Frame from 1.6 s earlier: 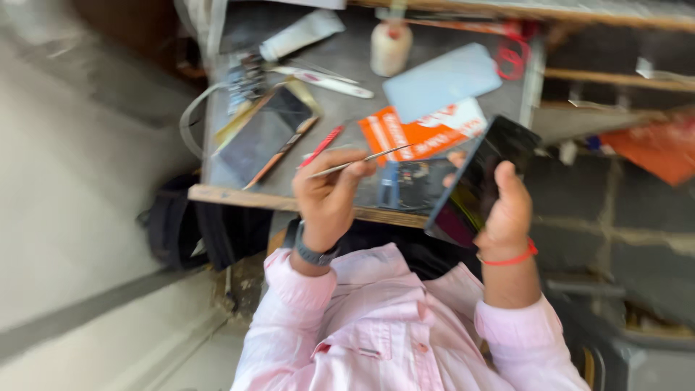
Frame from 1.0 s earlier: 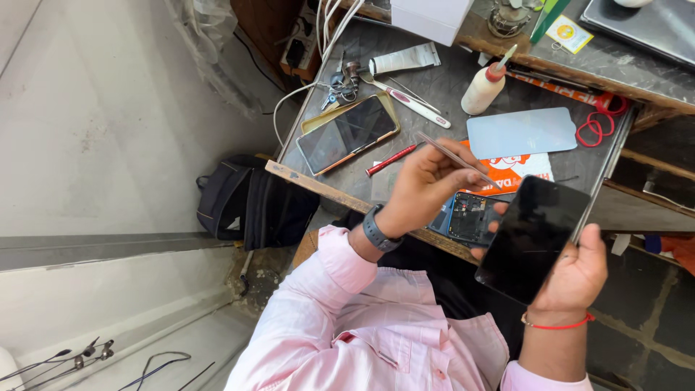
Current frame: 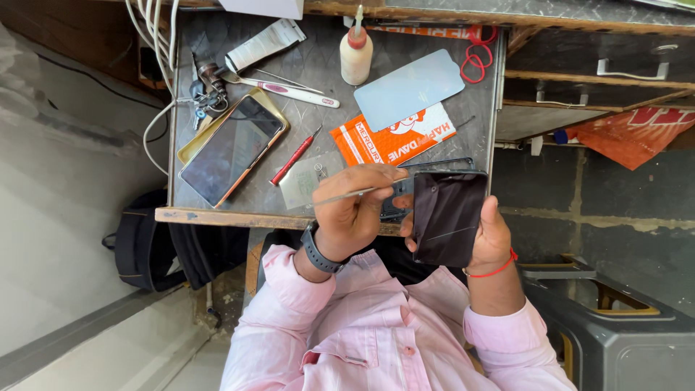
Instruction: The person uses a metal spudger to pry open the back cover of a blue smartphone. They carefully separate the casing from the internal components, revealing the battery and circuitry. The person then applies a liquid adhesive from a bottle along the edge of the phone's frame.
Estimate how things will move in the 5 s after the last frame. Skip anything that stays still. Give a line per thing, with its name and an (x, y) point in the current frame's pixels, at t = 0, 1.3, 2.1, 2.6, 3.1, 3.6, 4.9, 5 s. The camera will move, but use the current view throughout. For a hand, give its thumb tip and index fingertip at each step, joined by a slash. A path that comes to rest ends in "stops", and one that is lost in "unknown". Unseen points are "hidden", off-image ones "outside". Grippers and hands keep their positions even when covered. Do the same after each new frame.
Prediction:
black-screen smartphone: (448, 218) (444, 221) (457, 232) (458, 234) (463, 213) stops
metal spudger: (359, 192) (376, 193) (376, 157) (394, 170) (335, 131) (352, 161) stops
glue bottle with red cap: (355, 55) (355, 55) (355, 55) (355, 55) (355, 55) (358, 57) (375, 108) (375, 109)
left hand: (384, 179)/(386, 180) (389, 182)/(398, 176) (397, 171)/(397, 172) (402, 178)/(404, 177) (345, 159)/(337, 136) (372, 75)/(352, 43) (367, 112)/(397, 96) (367, 112)/(397, 96)
right hand: (500, 198)/(419, 178) (488, 218)/(415, 186) (512, 216)/(420, 194) (515, 212)/(421, 207) (514, 188)/(438, 177) (513, 181)/(446, 170) (512, 195)/(437, 175) (511, 195)/(436, 176)

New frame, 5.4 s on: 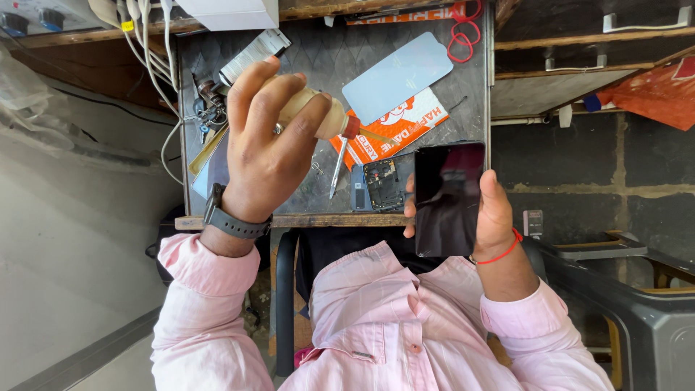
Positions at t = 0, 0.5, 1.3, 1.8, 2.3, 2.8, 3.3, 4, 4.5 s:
black-screen smartphone: (448, 200) (451, 199) (456, 200) (456, 195) (458, 188) (461, 183) (459, 176) (456, 176) (450, 177)
glue bottle with red cap: (316, 114) (324, 125) (337, 155) (341, 178) (345, 194) (350, 203) (358, 198) (374, 197) (385, 196)
left hand: (309, 116)/(324, 98) (323, 132)/(330, 109) (327, 162)/(344, 143) (336, 181)/(349, 166) (338, 202)/(352, 185) (343, 206)/(359, 197) (353, 201)/(365, 192) (366, 202)/(380, 190) (375, 200)/(391, 188)
right hand: (496, 173)/(422, 166) (496, 164)/(429, 163) (499, 162)/(438, 164) (501, 159)/(440, 161) (503, 153)/(442, 155) (507, 149)/(446, 147) (507, 144)/(445, 137) (505, 144)/(440, 129) (499, 147)/(437, 135)

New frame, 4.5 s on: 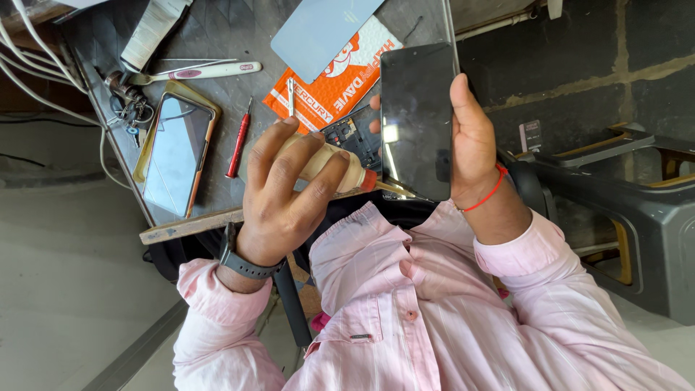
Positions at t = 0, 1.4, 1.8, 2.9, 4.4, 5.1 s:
black-screen smartphone: (417, 122) (406, 139) (406, 146) (408, 158) (427, 150) (424, 155)
metal spudger: (291, 106) (291, 106) (291, 106) (291, 106) (291, 106) (309, 121)
glue bottle with red cap: (335, 168) (337, 118) (329, 98) (297, 63) (221, 39) (205, 32)
left hand: (333, 169)/(342, 156) (326, 124)/(341, 102) (316, 104)/(330, 79) (299, 74)/(301, 37) (253, 42)/(215, 8) (297, 140)/(286, 140)
right hand: (467, 72)/(393, 72) (488, 87)/(373, 119) (493, 94)/(375, 101) (495, 103)/(376, 122) (506, 90)/(395, 107) (484, 97)/(383, 106)

